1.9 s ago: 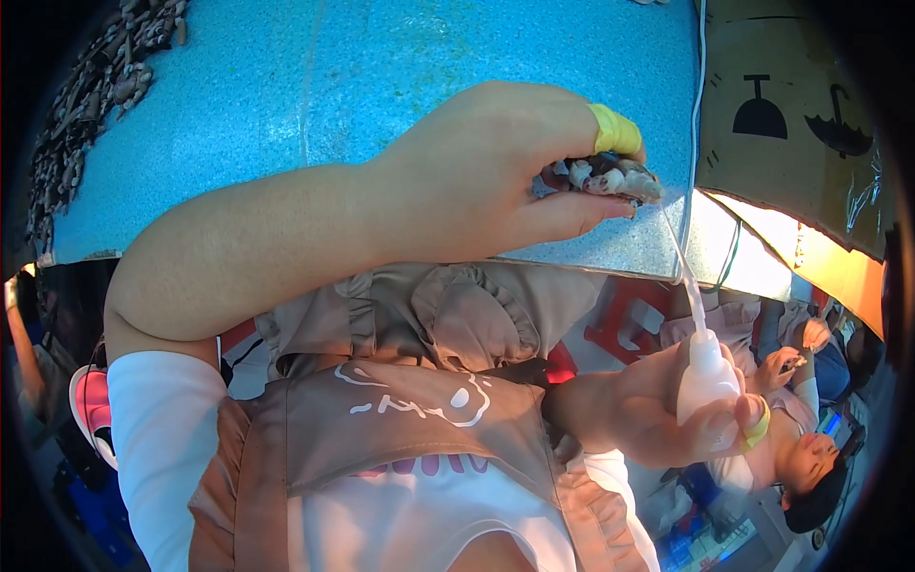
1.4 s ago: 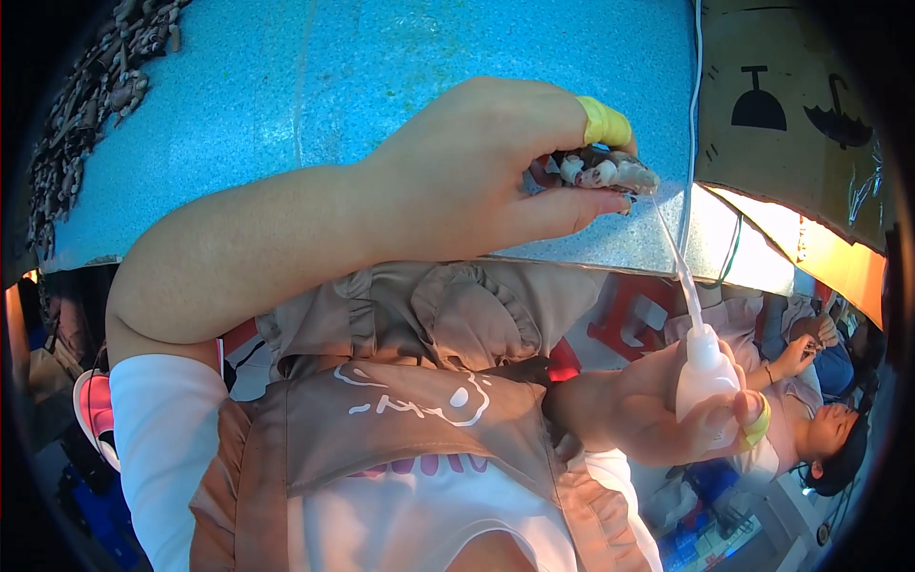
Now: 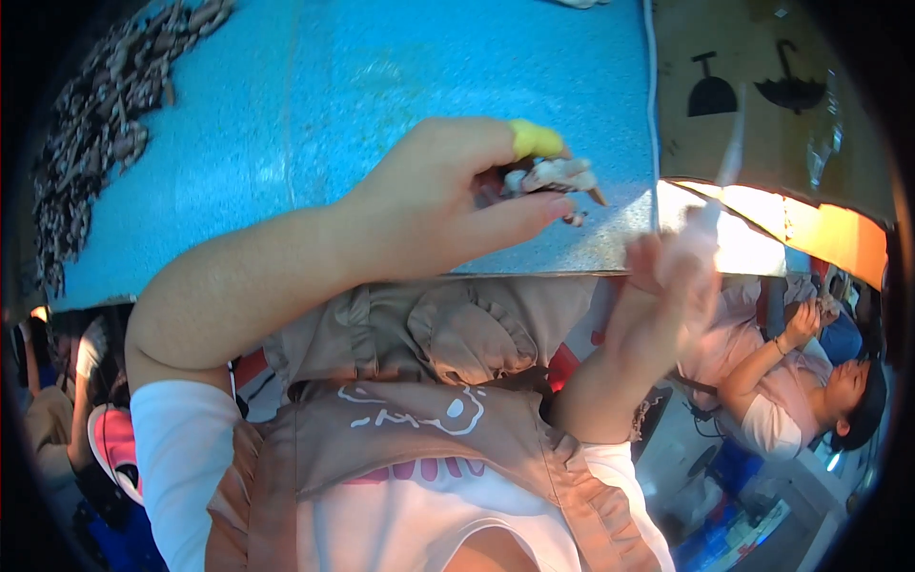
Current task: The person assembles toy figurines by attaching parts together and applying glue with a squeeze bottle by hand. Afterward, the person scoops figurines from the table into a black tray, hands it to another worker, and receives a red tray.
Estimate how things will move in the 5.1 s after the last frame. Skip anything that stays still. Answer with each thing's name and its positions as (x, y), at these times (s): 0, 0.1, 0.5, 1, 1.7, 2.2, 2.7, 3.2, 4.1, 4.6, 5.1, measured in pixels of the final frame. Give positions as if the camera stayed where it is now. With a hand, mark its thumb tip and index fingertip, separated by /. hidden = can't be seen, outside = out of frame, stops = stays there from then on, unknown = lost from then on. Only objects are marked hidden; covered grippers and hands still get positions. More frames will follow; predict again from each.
brown and gray toy figurine: (543, 179) (527, 184) (507, 170) (527, 190) (552, 233) (546, 229) (564, 253) (567, 244) (578, 258) (577, 257) (564, 234)
white squeeze glue bottle: (692, 255) (655, 212) (623, 150) stops
small gray figurine part: hidden hidden hidden hidden (603, 253) (589, 245) hidden hidden (585, 224) (585, 226) (587, 249)
left hand: (541, 213)/(557, 170) (534, 212)/(552, 167) (510, 202)/(526, 167) (528, 218)/(542, 168) (553, 269)/(580, 222) (538, 260)/(572, 219) (540, 267)/(589, 234) (563, 236)/(580, 217) (573, 295)/(577, 217) (556, 306)/(587, 208) (575, 267)/(607, 190)
right hand: (694, 265)/(690, 217) (638, 225)/(650, 193) (611, 181)/(635, 159) (716, 146)/(727, 153) (589, 267)/(621, 264) (570, 259)/(602, 250) (580, 266)/(597, 250) (565, 276)/(608, 234) (547, 311)/(605, 217) (543, 310)/(604, 218) (543, 270)/(598, 219)

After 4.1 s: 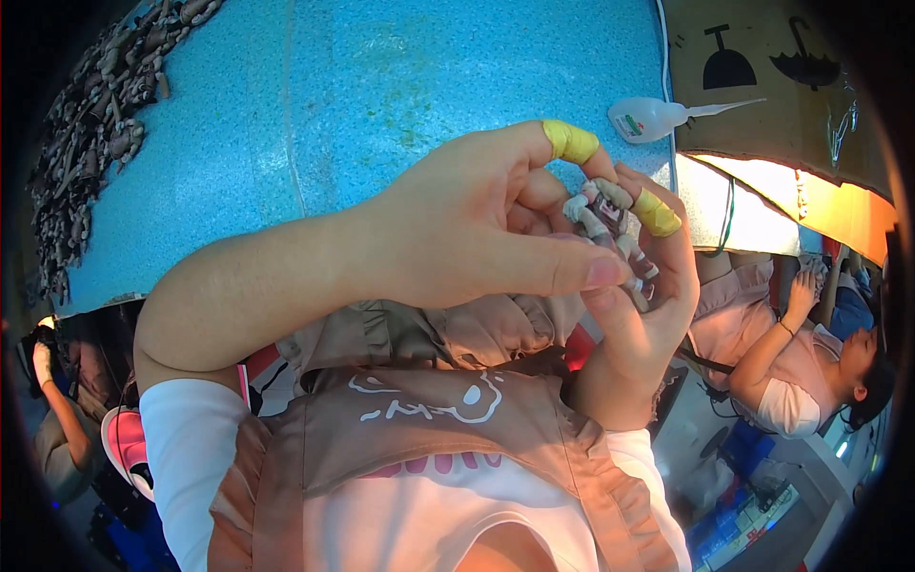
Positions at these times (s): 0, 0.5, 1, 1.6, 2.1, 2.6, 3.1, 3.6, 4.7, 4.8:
brown and gray toy figurine: (606, 229) (605, 228) (591, 204) (627, 180) hidden hidden hidden hidden hidden hidden
small gray figurine part: (613, 193) (613, 195) (616, 219) hidden hidden hidden hidden hidden hidden hidden
left hand: (606, 268)/(603, 186) (586, 280)/(613, 177) (607, 237)/(634, 158) (636, 150)/(642, 155) (677, 87)/(683, 102) (621, 47)/(634, 60) (619, 56)/(632, 61) outside outside outside
right hand: (575, 285)/(631, 187) (570, 284)/(631, 187) (567, 243)/(626, 188) (685, 182)/(726, 162) (569, 60)/(608, 27) (540, 52)/(563, 19) (556, 62)/(576, 35) (635, 115)/(655, 92) (615, 129)/(648, 103) (619, 129)/(654, 103)

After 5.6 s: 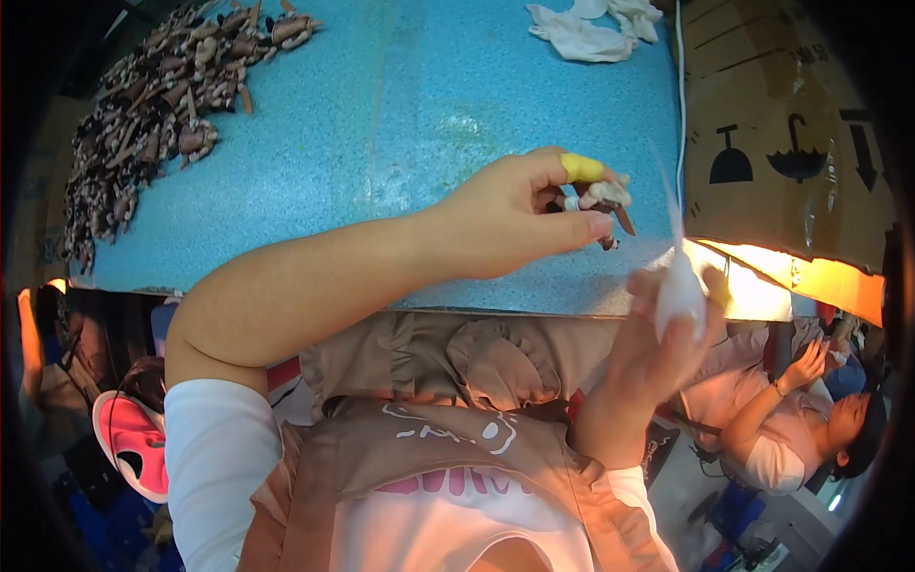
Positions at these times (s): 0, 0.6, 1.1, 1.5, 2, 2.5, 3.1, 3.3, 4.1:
brown and gray toy figurine: (596, 200) (592, 224) (595, 232) (595, 232) (596, 242) (598, 246) (599, 247) (598, 245) (593, 237)
white squeeze glue bottle: (679, 300) (658, 398) (665, 400) (740, 382) (688, 409) (686, 404) (687, 407) (679, 399) (689, 389)
left hand: (598, 228)/(615, 194) (584, 241)/(621, 218) (592, 255)/(629, 226) (592, 255)/(625, 223) (591, 262)/(626, 234) (591, 265)/(627, 238) (592, 266)/(630, 241) unknown
right hand: (692, 335)/(704, 272) (669, 409)/(693, 402) (695, 428)/(727, 396) (760, 402)/(758, 345) (707, 442)/(738, 410) (708, 438)/(740, 411) (711, 439)/(743, 413) (699, 435)/(737, 406) (708, 426)/(739, 399)

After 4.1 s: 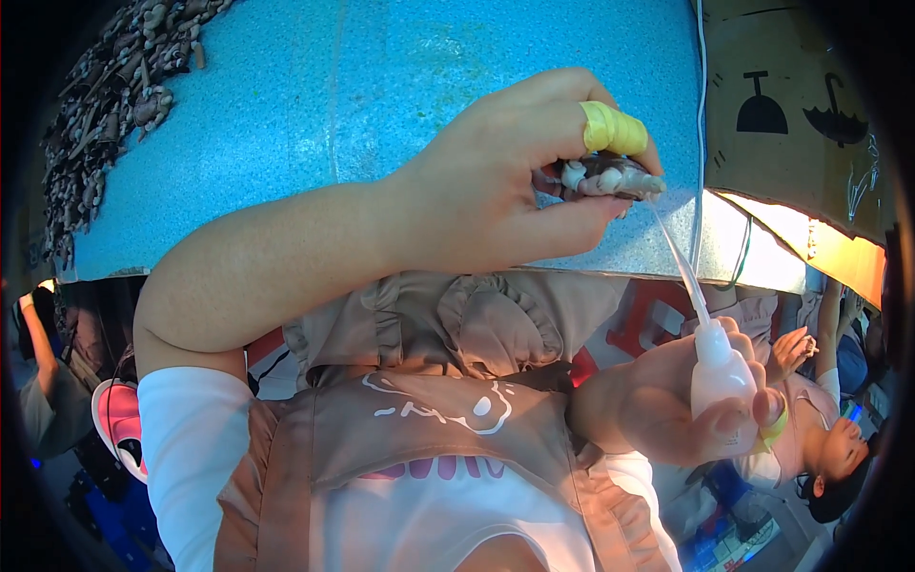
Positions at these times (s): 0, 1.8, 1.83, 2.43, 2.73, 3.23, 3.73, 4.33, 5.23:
brown and gray toy figurine: (603, 179) (553, 140) (547, 138) (572, 160) (603, 206) (606, 220) (617, 226) (607, 242) (632, 238)
white squeeze glue bottle: (722, 383) (665, 144) stops
small gray figurine part: hidden hidden hidden hidden (690, 272) (657, 243) (648, 244) (648, 228) (646, 204)
left hand: (598, 206)/(647, 173) (548, 158)/(562, 110) (544, 156)/(559, 109) (570, 184)/(587, 132) (594, 234)/(619, 185) (601, 253)/(625, 203) (601, 259)/(645, 214) (576, 253)/(637, 213) (612, 285)/(631, 181)
right hand: (734, 424)/(772, 395) (700, 218)/(721, 194) (717, 227)/(736, 203) (785, 177)/(788, 167) (674, 279)/(708, 269) (641, 257)/(676, 253) (625, 261)/(660, 259) (618, 254)/(636, 238) (602, 289)/(662, 199)

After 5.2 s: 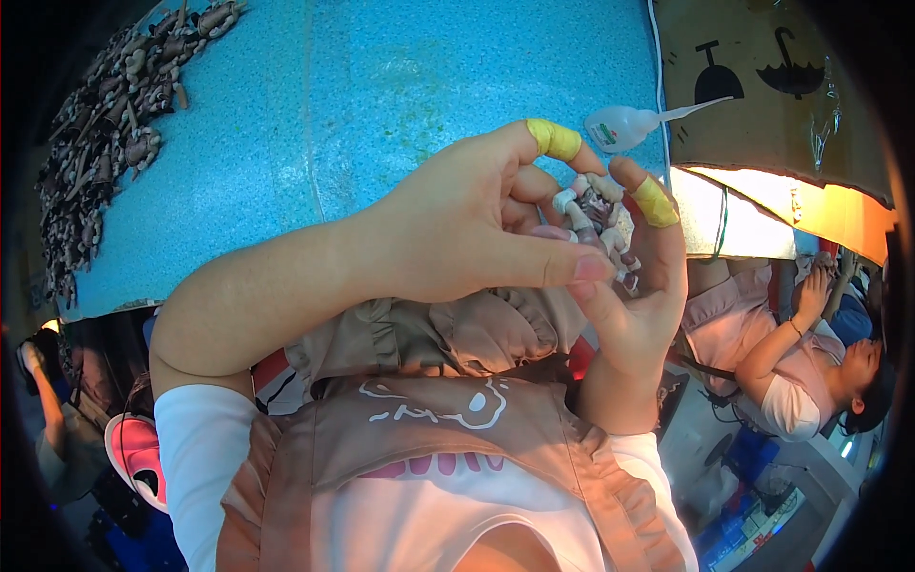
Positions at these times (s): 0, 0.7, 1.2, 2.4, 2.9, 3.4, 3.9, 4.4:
brown and gray toy figurine: (596, 222) (580, 215) (554, 196) hidden hidden hidden hidden hidden
small gray figurine part: (606, 187) (604, 231) hidden hidden hidden hidden hidden hidden
red stool with pink backrest seat and blue cushion: (137, 458) (137, 458) (137, 458) (137, 458) (137, 458) (137, 458) (187, 435) (198, 457)
left hand: (581, 269)/(591, 168) (582, 248)/(609, 146) (558, 222)/(595, 145) (263, 11)/outside (262, 15)/outside (258, 402)/(225, 395) (243, 417)/(233, 411) (290, 429)/(282, 426)
right hand: (572, 274)/(623, 181) (568, 247)/(618, 190) (550, 230)/(589, 180) (585, 192)/(582, 179) (599, 184)/(597, 167) (589, 162)/(589, 144) (589, 163)/(589, 146) (591, 171)/(588, 154)

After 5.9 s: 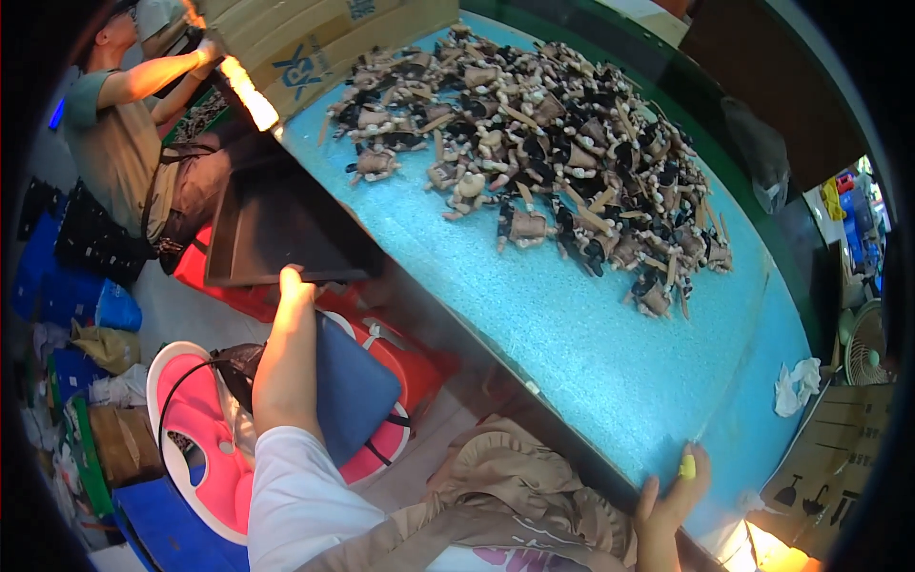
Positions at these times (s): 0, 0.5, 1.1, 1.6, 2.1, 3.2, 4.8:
black plastic tray: (290, 222) (369, 320) (375, 390) (329, 447) (301, 488) (372, 418) (408, 405)
left hand: (300, 254)/(309, 253) (344, 321)/(335, 296) (349, 392)/(329, 366) (351, 444)/(349, 435) (330, 429)/(338, 419) (411, 436)/(412, 421) (417, 474)/(400, 434)
right hand: (656, 478)/(692, 452) (700, 288)/(736, 251) (701, 233)/(732, 208) (405, 499)/(397, 460) (395, 474)/(400, 448) (438, 469)/(445, 451) (600, 236)/(634, 194)

